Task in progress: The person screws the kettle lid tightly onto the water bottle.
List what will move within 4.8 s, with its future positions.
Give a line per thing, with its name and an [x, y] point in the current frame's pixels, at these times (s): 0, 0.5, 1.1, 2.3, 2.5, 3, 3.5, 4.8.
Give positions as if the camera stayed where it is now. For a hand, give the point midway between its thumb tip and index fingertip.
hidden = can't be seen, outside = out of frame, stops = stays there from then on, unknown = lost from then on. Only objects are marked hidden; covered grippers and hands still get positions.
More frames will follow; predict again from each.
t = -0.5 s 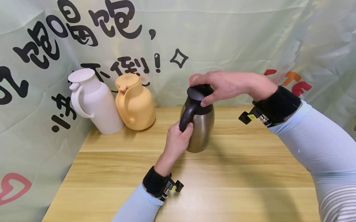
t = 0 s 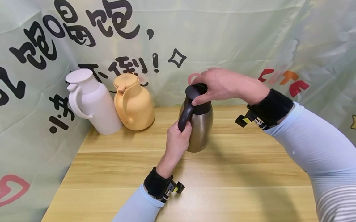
left hand: [191, 127] [191, 127] [191, 127] [198, 132] [202, 133] [204, 129] stops
right hand: [197, 96] [195, 91] [200, 95] [205, 97] [206, 96] [210, 96] [207, 98] [200, 92]

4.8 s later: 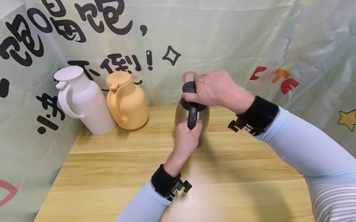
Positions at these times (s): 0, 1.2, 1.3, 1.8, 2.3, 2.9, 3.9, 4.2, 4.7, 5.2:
left hand: [200, 127] [202, 127] [203, 128] [203, 126] [206, 125] [210, 124] stops
right hand: [196, 90] [195, 90] [194, 91] [191, 89] [191, 87] [192, 87] [202, 84] [199, 89] [193, 92] [192, 88]

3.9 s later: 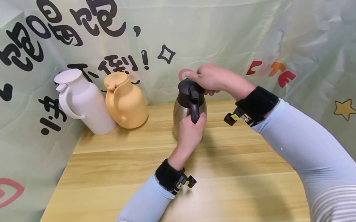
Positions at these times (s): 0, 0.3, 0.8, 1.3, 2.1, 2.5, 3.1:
stainless steel thermos kettle: [190, 116] [190, 115] [190, 115] [190, 115] [188, 115] [182, 114] [164, 104]
black kettle lid: [190, 87] [190, 85] [187, 87] [187, 86] [187, 87] [181, 83] [160, 74]
left hand: [204, 121] [204, 121] [204, 121] [204, 120] [199, 120] [189, 115] [167, 102]
right hand: [195, 81] [192, 87] [186, 89] [186, 86] [191, 81] [200, 86] [207, 112]

